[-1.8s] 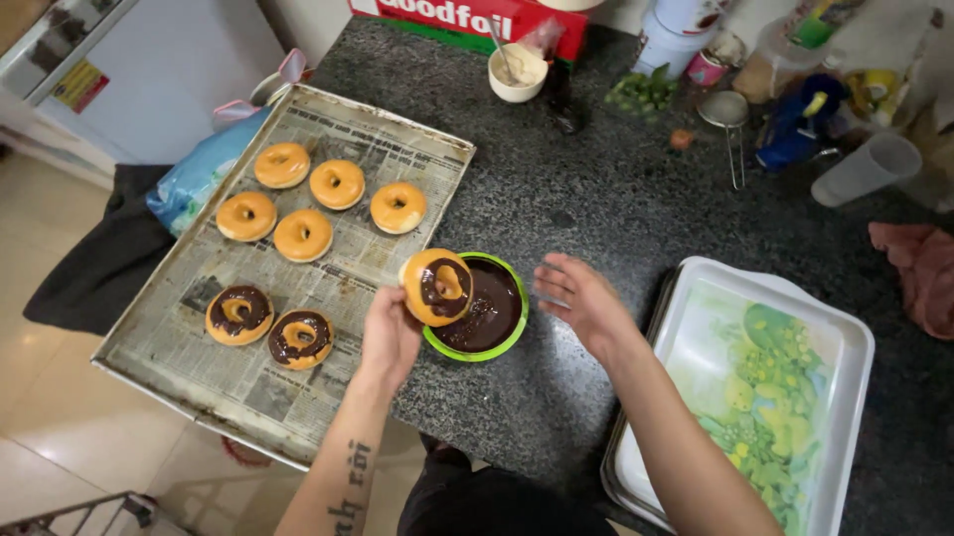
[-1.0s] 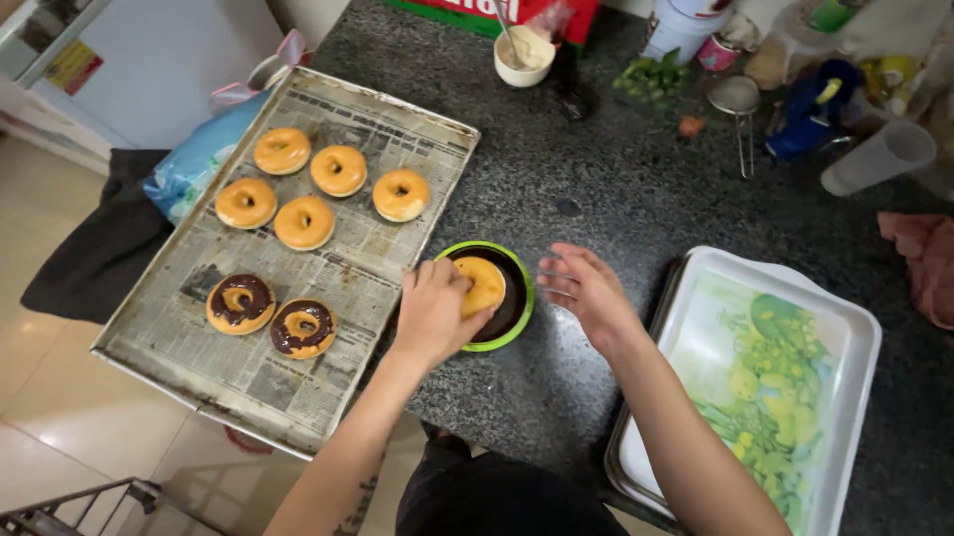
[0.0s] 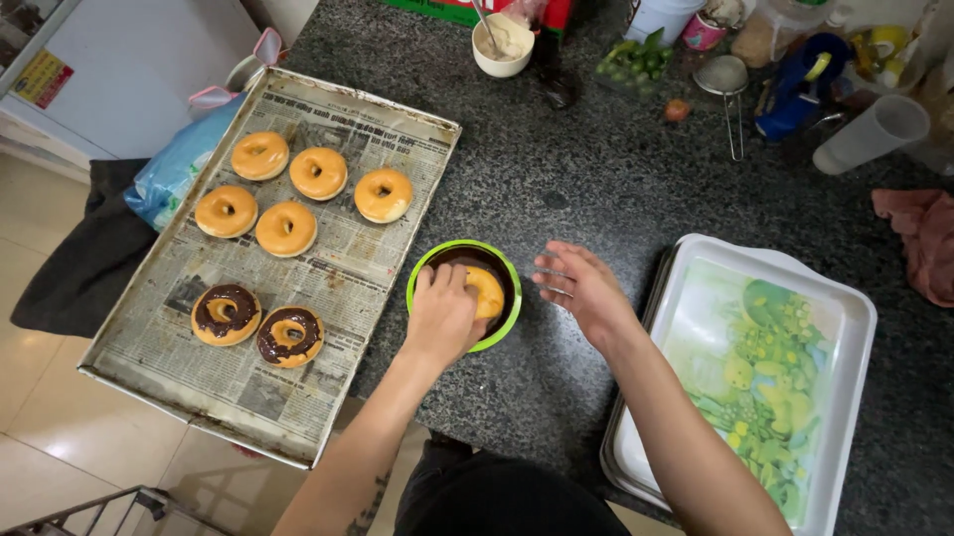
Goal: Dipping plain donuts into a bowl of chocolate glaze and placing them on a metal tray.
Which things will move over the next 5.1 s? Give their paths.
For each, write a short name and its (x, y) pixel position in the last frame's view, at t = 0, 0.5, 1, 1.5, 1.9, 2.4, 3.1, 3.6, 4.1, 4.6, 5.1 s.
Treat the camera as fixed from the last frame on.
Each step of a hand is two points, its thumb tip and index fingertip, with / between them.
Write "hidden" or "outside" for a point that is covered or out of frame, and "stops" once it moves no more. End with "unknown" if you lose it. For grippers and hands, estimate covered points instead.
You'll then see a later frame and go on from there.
ring donut: (477, 293) (468, 279) (462, 276) (407, 282) (309, 299) (133, 287) (165, 284) stops
ring donut: (286, 228) (286, 228) (286, 228) (286, 228) (286, 228) (286, 228) (286, 228) (281, 228) (329, 235) (450, 257) (474, 258)
left hand: (481, 318)/(470, 297) (481, 307)/(460, 280) (478, 299)/(454, 278) (368, 279)/(403, 257) (267, 311)/(277, 298) (64, 319)/(111, 308) (76, 316)/(96, 326) (90, 331)/(71, 318) (266, 240)/(294, 240) (407, 240)/(417, 270) (452, 250)/(470, 261)
right hand: (560, 250)/(550, 247) (563, 248)/(552, 243) (571, 245)/(559, 242) (486, 272)/(468, 254) (352, 283)/(334, 265) (174, 256)/(158, 252) (195, 223)/(199, 213) (263, 260)/(221, 194) (291, 281)/(313, 163) (434, 310)/(445, 195) (469, 315)/(482, 207)

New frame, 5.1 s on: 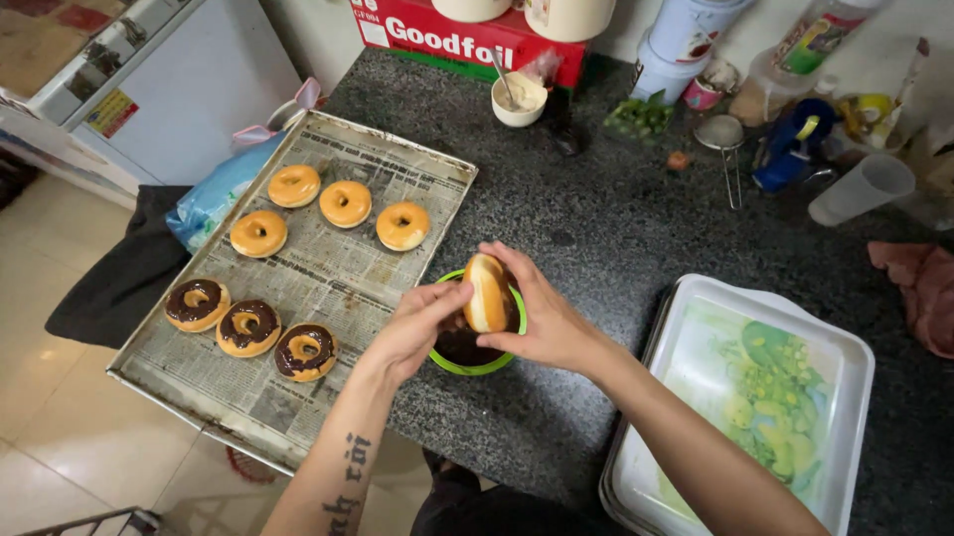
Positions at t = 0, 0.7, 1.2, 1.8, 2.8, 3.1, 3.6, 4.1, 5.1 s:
ring donut: (486, 293) (468, 322) (474, 326) (473, 326) (470, 321) (469, 325) (437, 313) (420, 312) (461, 288)
left hand: (466, 283)/(483, 294) (481, 349)/(468, 326) (482, 353)/(471, 331) (480, 356)/(468, 333) (477, 352)/(467, 329) (479, 349)/(468, 324) (397, 312)/(430, 294) (376, 308)/(407, 296) (441, 298)/(457, 290)
right hand: (481, 345)/(496, 243) (549, 294)/(551, 279) (556, 295)/(559, 283) (558, 296)/(561, 284) (558, 299)/(561, 286) (556, 303)/(558, 291) (548, 302)/(544, 292) (465, 315)/(448, 292) (531, 285)/(519, 271)

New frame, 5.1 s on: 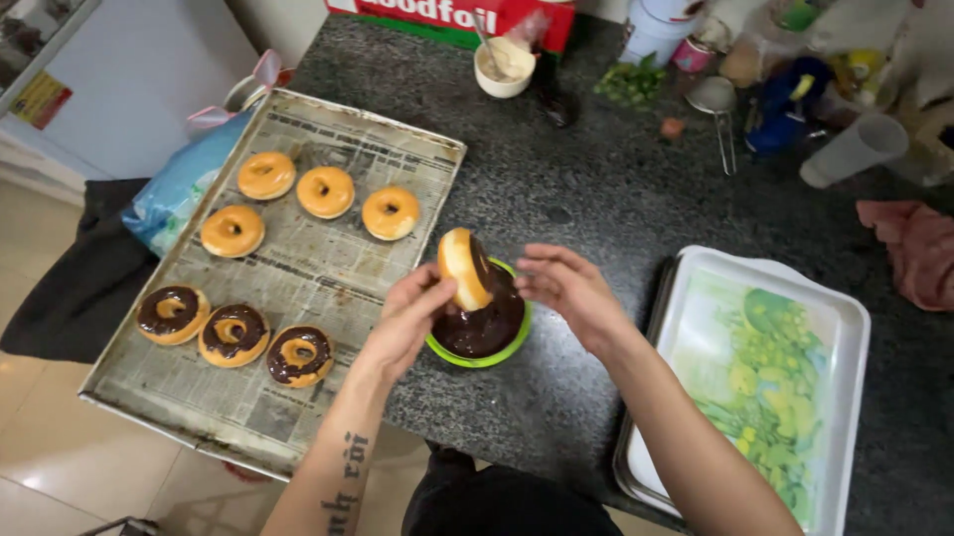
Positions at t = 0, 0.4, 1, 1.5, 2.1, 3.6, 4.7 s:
ring donut: (465, 270) (473, 295) (468, 295) (478, 301) (479, 304) (470, 297) (319, 281)
left hand: (447, 282)/(462, 272) (490, 324)/(470, 295) (485, 326)/(468, 302) (474, 325)/(470, 313) (472, 327)/(467, 314) (483, 326)/(464, 301) (249, 269)/(281, 269)
right hand: (540, 264)/(525, 249) (584, 264)/(573, 256) (583, 263)/(570, 256) (584, 264)/(571, 256) (587, 264)/(574, 258) (583, 265)/(570, 258) (358, 297)/(346, 273)

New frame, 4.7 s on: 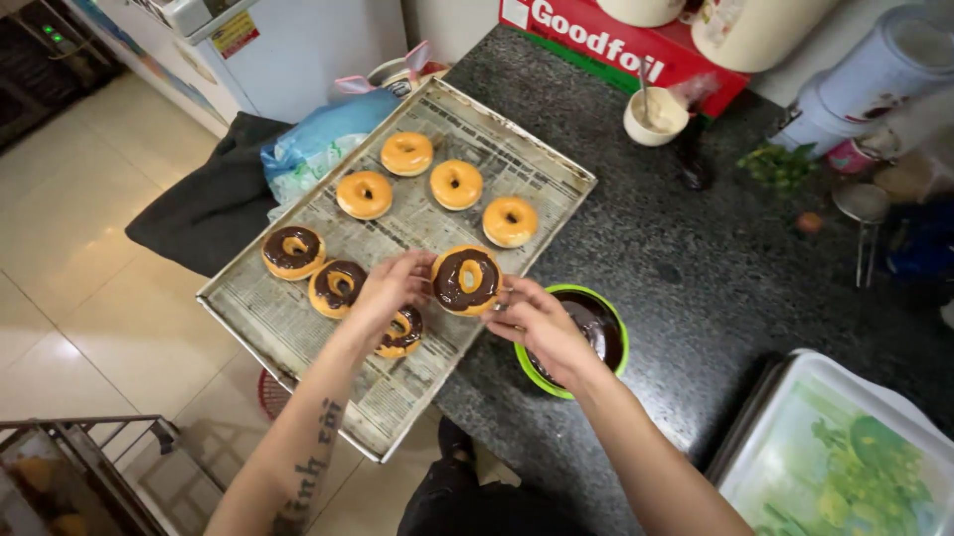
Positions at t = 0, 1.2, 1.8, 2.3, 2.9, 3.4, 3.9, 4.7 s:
ring donut: (467, 280) (448, 290) stops
ring donut: (364, 194) (372, 202) (461, 214) (595, 288) (661, 319) (602, 344) (598, 350) (597, 353)
left hand: (415, 252)/(435, 258) (367, 194)/(343, 191) (461, 227)/(437, 186) (606, 340)/(596, 283) (699, 376)/(668, 328) (618, 382)/(610, 351) (604, 386)/(597, 358) (601, 386)/(592, 362)
right hand: (509, 308)/(498, 281) (509, 253)/(503, 238) (487, 225)/(481, 210) (641, 282)/(588, 274) (706, 328)/(670, 287) (713, 321)/(700, 315) (712, 330)/(700, 322) (713, 335)/(700, 327)

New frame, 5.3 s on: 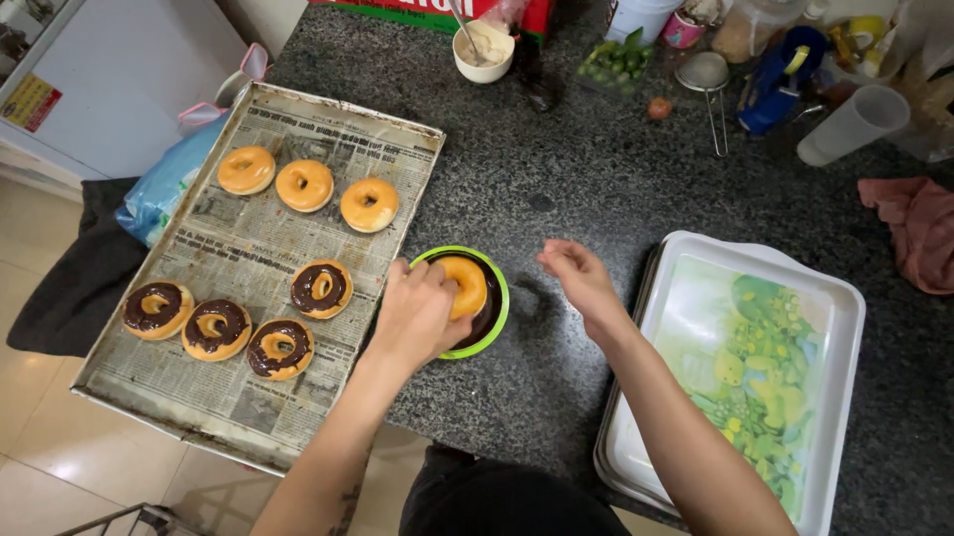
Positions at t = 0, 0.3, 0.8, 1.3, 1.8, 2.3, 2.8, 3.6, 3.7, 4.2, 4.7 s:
ring donut: (458, 287) (453, 299) (457, 279) (413, 268) (352, 277) (235, 253) (253, 262) stops
ring donut: (370, 204) (370, 204) (370, 204) (370, 204) (370, 204) (370, 204) (370, 204) (324, 193) (321, 202) (418, 232) (423, 262)
left hand: (463, 321)/(451, 296) (466, 326)/(448, 303) (474, 314)/(453, 287) (374, 276)/(406, 259) (310, 290)/(323, 268) (167, 240)/(201, 246) (201, 227)/(212, 240) (238, 221)/(248, 209) (258, 217)/(276, 211) (384, 243)/(403, 239) (436, 280)/(416, 262)
right hand: (551, 248)/(546, 244) (547, 252)/(543, 247) (552, 254)/(547, 248) (521, 267)/(512, 245) (399, 281)/(381, 250) (279, 240)/(267, 235) (292, 233)/(297, 245) (284, 214)/(305, 139) (279, 223)/(299, 144) (393, 270)/(415, 177) (483, 239)/(497, 198)

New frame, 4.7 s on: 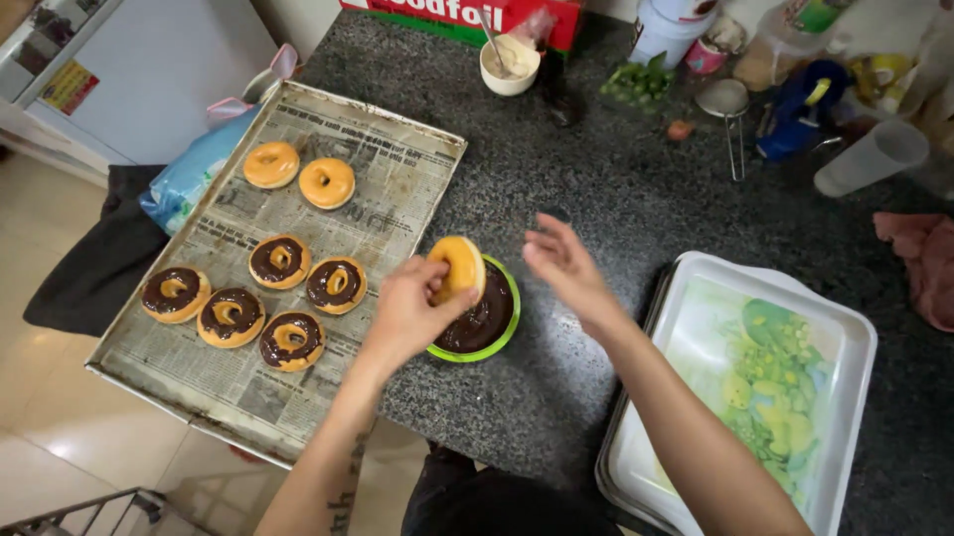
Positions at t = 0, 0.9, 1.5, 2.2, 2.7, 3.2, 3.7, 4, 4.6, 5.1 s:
ring donut: (456, 272) (473, 306) (475, 308) (474, 296) (473, 296) (453, 284) (387, 290) (311, 274) (207, 234) (190, 240)
left hand: (475, 293)/(455, 274) (481, 339)/(468, 315) (480, 338)/(468, 319) (479, 326)/(470, 298) (484, 328)/(473, 299) (448, 296)/(445, 281) (346, 295)/(377, 281) (264, 282)/(272, 271) (154, 200)/(190, 236) (117, 192)/(139, 230)
right hand: (524, 255)/(537, 213) (571, 256)/(567, 246) (572, 257)/(568, 249) (570, 258)/(566, 252) (573, 261)/(569, 254) (569, 260)/(563, 250) (433, 284)/(416, 267) (357, 272)/(342, 250) (254, 216)/(245, 220) (252, 191)/(260, 173)

